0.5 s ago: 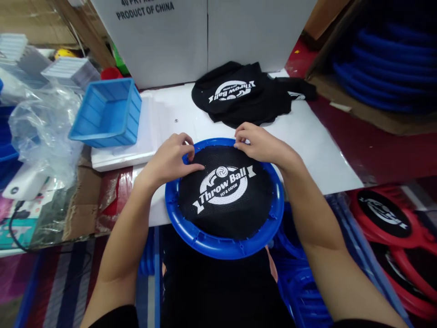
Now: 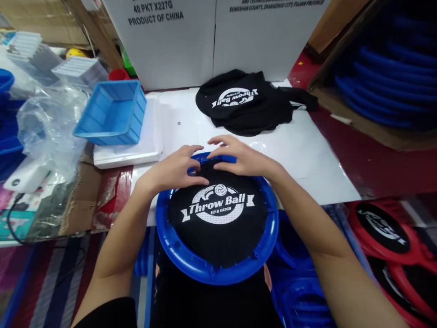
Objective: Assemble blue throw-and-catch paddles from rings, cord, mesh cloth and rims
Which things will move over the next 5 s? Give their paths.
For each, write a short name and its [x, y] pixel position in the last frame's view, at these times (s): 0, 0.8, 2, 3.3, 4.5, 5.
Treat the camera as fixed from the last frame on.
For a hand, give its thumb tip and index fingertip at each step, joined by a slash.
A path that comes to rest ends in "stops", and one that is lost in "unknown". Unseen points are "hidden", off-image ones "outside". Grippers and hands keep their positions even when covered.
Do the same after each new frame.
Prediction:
left hand: [207, 184]/[198, 177] [208, 172]/[206, 172] [198, 162]/[197, 166] [202, 162]/[201, 166] [215, 174]/[216, 174] [213, 167]/[216, 169]
right hand: [216, 166]/[209, 161] [224, 169]/[218, 167] [227, 161]/[227, 165] [234, 165]/[232, 167] [233, 167]/[230, 167] [224, 174]/[218, 171]

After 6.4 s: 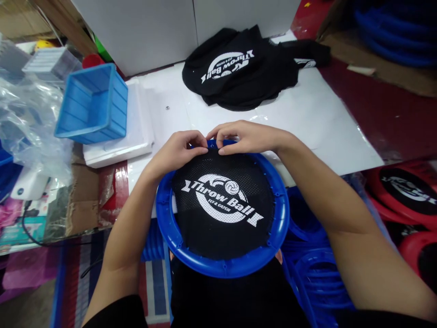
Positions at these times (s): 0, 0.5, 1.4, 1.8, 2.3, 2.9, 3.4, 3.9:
blue paddle ring with black Throw Ball mesh: [223, 207] [221, 208] [221, 208] [222, 208] [225, 204] [225, 203] [224, 201] [225, 192]
left hand: [208, 150]/[205, 151] [208, 149]/[208, 147] [203, 150]/[214, 155] [203, 151]/[213, 152] [204, 166]/[202, 156] [199, 149]/[201, 151] [199, 147]/[200, 148] [205, 165]/[196, 158]
right hand: [221, 155]/[222, 153] [220, 148]/[222, 149] [222, 148]/[221, 150] [223, 148]/[222, 150] [229, 147]/[218, 150] [205, 150]/[206, 153] [205, 143]/[206, 147] [241, 137]/[245, 139]

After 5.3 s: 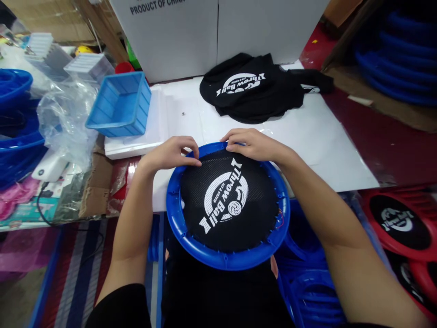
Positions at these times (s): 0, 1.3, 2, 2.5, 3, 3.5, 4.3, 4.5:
left hand: [202, 164]/[198, 161] [198, 155]/[198, 157] [199, 152]/[198, 156] [210, 162]/[208, 160] [209, 156]/[208, 158] [210, 150]/[210, 154] stops
right hand: [226, 149]/[227, 155] [226, 148]/[230, 153] [226, 148]/[232, 153] [229, 146]/[223, 149] [221, 161]/[216, 160] [219, 148]/[220, 152] [223, 149]/[223, 153] [223, 147]/[223, 151]

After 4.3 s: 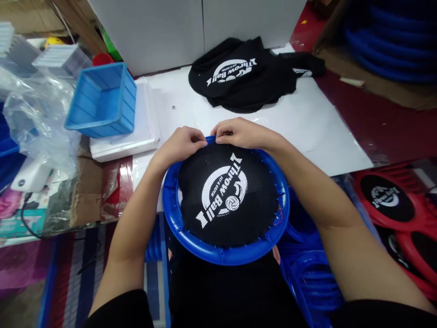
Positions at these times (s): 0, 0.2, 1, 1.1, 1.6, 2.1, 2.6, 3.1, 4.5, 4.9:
blue paddle ring with black Throw Ball mesh: [226, 199] [227, 197] [232, 200] [232, 200] [226, 198] [217, 194] [215, 193] [218, 194] [221, 201] [221, 201]
left hand: [205, 144]/[206, 148] [205, 145]/[207, 146] [214, 177]/[215, 166] [213, 171]/[210, 165] [199, 148]/[197, 151] [196, 141]/[197, 145] [196, 139]/[198, 141] [207, 161]/[210, 150] [203, 142]/[202, 145] [204, 144]/[204, 145]
right hand: [218, 141]/[218, 145] [218, 139]/[218, 144] [222, 160]/[212, 153] [224, 163]/[215, 158] [225, 141]/[225, 145] [222, 141]/[228, 145] [226, 142]/[224, 143] [218, 154]/[209, 153] [214, 142]/[213, 145] [214, 142]/[213, 145]

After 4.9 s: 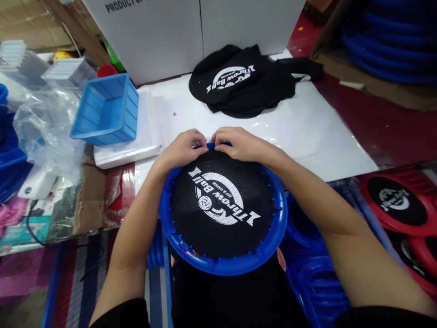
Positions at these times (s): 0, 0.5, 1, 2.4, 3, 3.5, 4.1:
blue paddle ring with black Throw Ball mesh: [223, 207] [223, 207] [223, 206] [220, 188] [218, 191] [218, 198] [198, 171]
left hand: [205, 150]/[205, 151] [206, 150]/[206, 153] [200, 149]/[202, 152] [198, 153]/[199, 140] [229, 211]/[220, 176] [227, 211]/[220, 185] [199, 217]/[182, 204]
right hand: [215, 148]/[214, 151] [217, 148]/[216, 151] [216, 147]/[216, 150] [220, 144]/[210, 134] [220, 153]/[211, 130] [228, 151]/[213, 132] [263, 142]/[240, 95]

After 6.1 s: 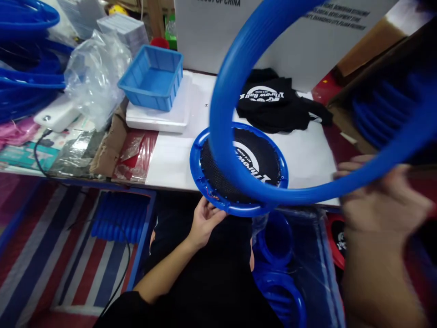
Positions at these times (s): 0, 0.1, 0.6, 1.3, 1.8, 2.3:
blue paddle ring with black Throw Ball mesh: [239, 169] [238, 166] [229, 166] [243, 168] [245, 172] [254, 179]
smooth blue plastic rim: hidden [265, 129] [227, 164] [259, 143] [252, 166] [265, 173]
left hand: [227, 212]/[218, 195] [227, 216]/[217, 198] [220, 207]/[209, 192] [252, 191]/[215, 162] [265, 218]/[225, 171] [293, 227]/[245, 175]

